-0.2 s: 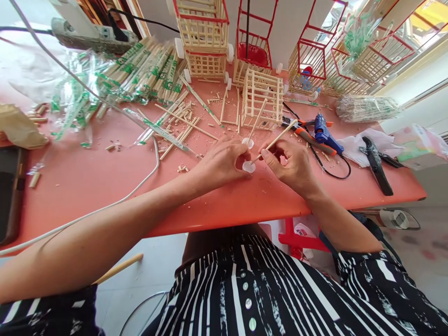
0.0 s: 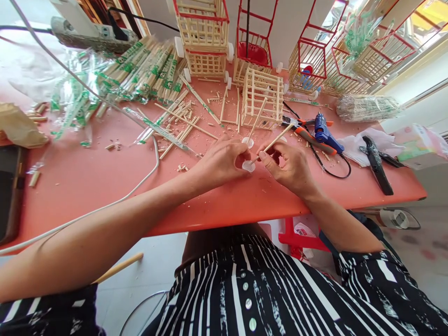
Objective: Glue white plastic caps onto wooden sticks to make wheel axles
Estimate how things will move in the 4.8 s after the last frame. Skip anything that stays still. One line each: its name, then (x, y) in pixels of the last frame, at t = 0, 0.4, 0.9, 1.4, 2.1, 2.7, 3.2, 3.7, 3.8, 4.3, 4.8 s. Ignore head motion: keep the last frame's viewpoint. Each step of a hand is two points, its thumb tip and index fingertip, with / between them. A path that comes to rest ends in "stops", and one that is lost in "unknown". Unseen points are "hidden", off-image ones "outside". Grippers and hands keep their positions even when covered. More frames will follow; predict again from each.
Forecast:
wooden stick: (274, 142) (271, 143) (271, 145) (269, 146) (268, 147) (266, 147) stops
right hand: (260, 154)/(257, 154) (258, 154)/(256, 158) (258, 155)/(256, 158) (256, 158)/(255, 161) (254, 158)/(255, 162) stops

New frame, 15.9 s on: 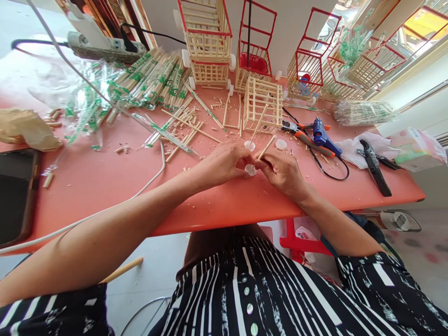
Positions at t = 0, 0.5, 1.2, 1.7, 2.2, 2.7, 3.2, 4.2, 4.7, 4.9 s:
wooden stick: (264, 151) (264, 151) (275, 146) stops
left hand: (250, 173)/(249, 169) (250, 173)/(252, 170) (253, 167)/(255, 166) (253, 168)/(255, 166) (256, 168)/(255, 167) (256, 166)/(257, 165) (258, 163)/(258, 165) (257, 163)/(253, 167) stops
right hand: (252, 163)/(252, 165) (253, 164)/(252, 165) (259, 159)/(258, 161) stops

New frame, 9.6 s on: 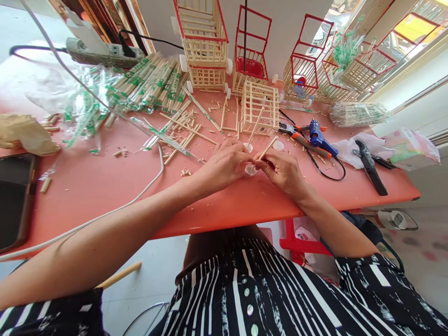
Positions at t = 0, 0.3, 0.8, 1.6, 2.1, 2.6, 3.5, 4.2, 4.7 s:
left hand: (250, 170)/(253, 170) (249, 170)/(254, 170) (234, 132)/(231, 138) (208, 121)/(218, 126) (220, 120)/(225, 128) (218, 103)/(231, 107) (250, 172)/(251, 167) (252, 167)/(250, 167) (249, 173)/(247, 170)

